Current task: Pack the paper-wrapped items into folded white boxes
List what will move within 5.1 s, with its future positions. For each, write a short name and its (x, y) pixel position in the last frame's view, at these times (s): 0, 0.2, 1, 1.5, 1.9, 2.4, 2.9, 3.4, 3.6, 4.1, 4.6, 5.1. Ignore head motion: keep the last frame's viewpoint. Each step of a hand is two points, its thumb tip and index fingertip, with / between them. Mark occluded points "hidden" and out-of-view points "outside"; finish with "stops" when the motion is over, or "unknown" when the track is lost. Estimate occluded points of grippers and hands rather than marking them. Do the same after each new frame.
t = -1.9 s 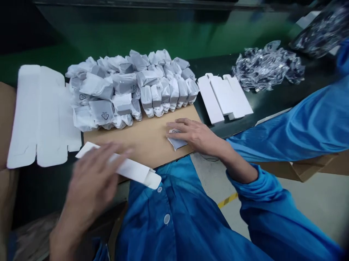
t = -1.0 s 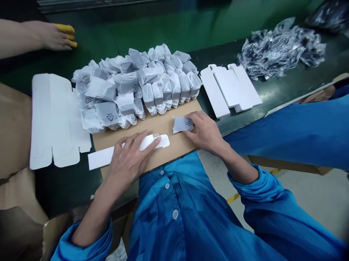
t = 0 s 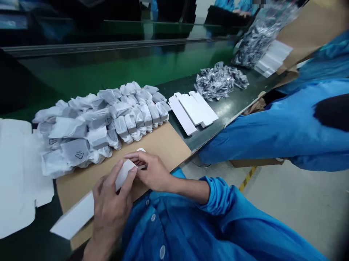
white folding box: (95, 201) (169, 133) (202, 107) stops
white folding box: hidden hidden outside outside (81, 172) (124, 190) (142, 183) (97, 194) (102, 207) (110, 219) (108, 219) (89, 199)
left hand: (129, 183)/(136, 167) (138, 189)/(135, 180) outside outside (77, 230)/(78, 203) (81, 215)/(91, 205) (113, 199)/(114, 189) (110, 207)/(62, 189) (117, 189)/(87, 175) (126, 193)/(108, 183) (126, 196)/(95, 177) (55, 203)/(8, 207)
right hand: (130, 168)/(123, 157) (185, 109)/(172, 99) (124, 167)/(104, 163) (77, 187)/(78, 148) (95, 187)/(95, 172) (133, 191)/(114, 172) (141, 198)/(133, 172) (128, 192)/(125, 170) (109, 222)/(98, 187) (96, 190)/(102, 182) (103, 206)/(94, 204) (124, 200)/(111, 188)

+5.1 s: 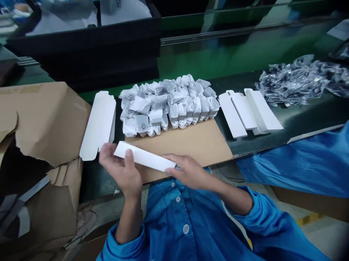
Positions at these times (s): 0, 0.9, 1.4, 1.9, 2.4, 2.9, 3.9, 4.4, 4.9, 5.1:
white folding box: (146, 158) (146, 162) (142, 163) (139, 164) (138, 169) (134, 169) (130, 167) (139, 167) (254, 108) (248, 113)
paper-wrapped gray item: (140, 105) (195, 143) (173, 157) (174, 156) (172, 161) (170, 159) (163, 157) hidden hidden hidden
white folding box: hidden (99, 125) (99, 125) (99, 125) (99, 125) (99, 125) (99, 125) (99, 125) (101, 118) (100, 116)
left hand: (131, 151)/(112, 143) (159, 165)/(176, 162) (160, 166)/(171, 167) (158, 167)/(168, 168) (160, 169)/(170, 169) (158, 168)/(169, 167) (153, 168)/(149, 148) (164, 157)/(158, 139) (103, 133)/(79, 120) (107, 133)/(93, 123)
right hand: (166, 171)/(158, 158) (197, 150)/(194, 140) (177, 160)/(172, 150) (177, 161)/(170, 152) (178, 167)/(171, 160) (173, 161)/(166, 155) (165, 160)/(158, 152) (161, 154)/(160, 133) (244, 76)/(243, 79) (221, 96)/(218, 85)

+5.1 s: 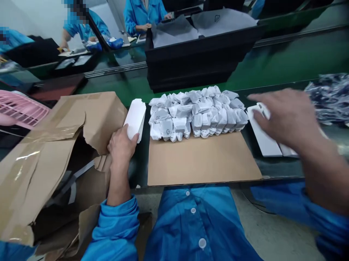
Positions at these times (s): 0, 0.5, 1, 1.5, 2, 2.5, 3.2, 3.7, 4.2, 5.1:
white folding box: (135, 120) (176, 124) (194, 170) (196, 173) (175, 168) (183, 182) (186, 182) (170, 168) (169, 166) (166, 166)
paper-wrapped gray item: (167, 128) (167, 128) (167, 128) (167, 128) (167, 128) (167, 128) (167, 128) (167, 128) (168, 129) (192, 147)
left hand: (138, 134)/(129, 125) (178, 168)/(178, 160) (172, 166)/(171, 162) (168, 167)/(171, 166) (188, 165)/(169, 147) (189, 178)/(184, 167) (194, 181)/(182, 155) (161, 158)/(150, 152) (173, 170)/(173, 157) (175, 172)/(196, 171)
right hand: (252, 110)/(249, 99) (172, 143)/(170, 134) (195, 182)/(191, 156) (204, 174)/(193, 164) (181, 194)/(181, 159) (199, 143)/(195, 153) (188, 176)/(182, 171) (185, 183)/(182, 159) (167, 130)/(165, 133) (197, 151)/(194, 140)

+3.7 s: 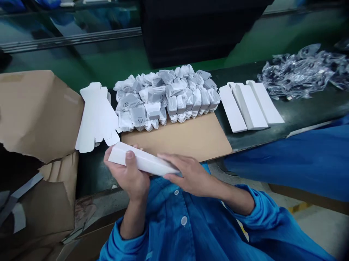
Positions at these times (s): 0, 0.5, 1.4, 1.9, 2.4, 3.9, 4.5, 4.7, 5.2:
white folding box: (145, 161) (147, 158) (143, 159) (140, 159) (139, 160) (261, 100) stops
paper-wrapped gray item: (139, 116) (139, 116) (168, 133) (177, 151) (173, 153) hidden hidden hidden hidden
white folding box: hidden hidden hidden hidden hidden (93, 116) (129, 119) (129, 155) (165, 143)
left hand: (133, 151)/(118, 147) (152, 161)/(150, 147) (153, 162)/(175, 157) (159, 162)/(171, 164) (158, 162)/(168, 164) (122, 139)/(105, 123) (136, 161)/(135, 153) (151, 181)/(141, 176) (141, 153)/(140, 151)
right hand: (164, 172)/(158, 148) (136, 118)/(135, 122) (175, 136)/(170, 126) (183, 156)/(176, 148) (178, 159)/(171, 153) (266, 59)/(264, 72) (121, 146)/(126, 126) (156, 155)/(156, 155) (185, 145)/(180, 132)

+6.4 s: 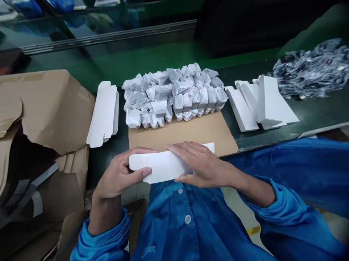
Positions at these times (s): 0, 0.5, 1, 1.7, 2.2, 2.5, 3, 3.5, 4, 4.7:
white folding box: (170, 163) (182, 153) (151, 148) (169, 164) (172, 164) (176, 172) (170, 169) (156, 152) (156, 156) (152, 154)
left hand: (152, 167)/(154, 156) (152, 151)/(152, 142) (175, 153)/(146, 132) (175, 159)/(158, 129) (179, 158)/(171, 148) (182, 159)/(177, 149) (177, 157)/(158, 134) (133, 136)/(126, 134) (164, 161)/(165, 144) (167, 156)/(186, 151)
right hand: (175, 178)/(166, 147) (182, 154)/(173, 142) (163, 167)/(164, 139) (171, 170)/(166, 142) (183, 149)/(177, 125) (172, 133)/(173, 138) (172, 156)/(164, 150) (171, 174)/(175, 131) (174, 151)/(164, 135) (199, 135)/(194, 128)

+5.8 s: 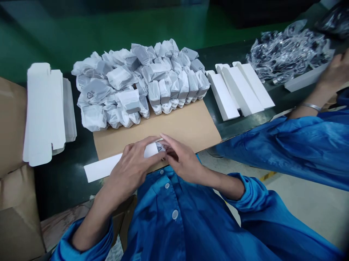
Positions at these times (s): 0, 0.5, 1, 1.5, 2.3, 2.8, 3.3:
white folding box: (124, 162) (120, 166) (242, 86) (237, 92) stops
white folding box: (44, 112) (44, 112) (44, 112) (30, 106) (98, 139) (146, 164) (161, 163)
left hand: (146, 158)/(163, 152) (147, 151)/(154, 137) (80, 131)/(24, 109) (48, 136)/(45, 129) (103, 173)/(103, 168) (106, 167)/(106, 164) (133, 170)/(136, 156)
right hand: (166, 155)/(158, 133) (149, 151)/(146, 123) (251, 56)/(235, 49) (180, 122)/(164, 110) (80, 152)/(87, 146) (150, 168)/(139, 139) (164, 174)/(146, 154)

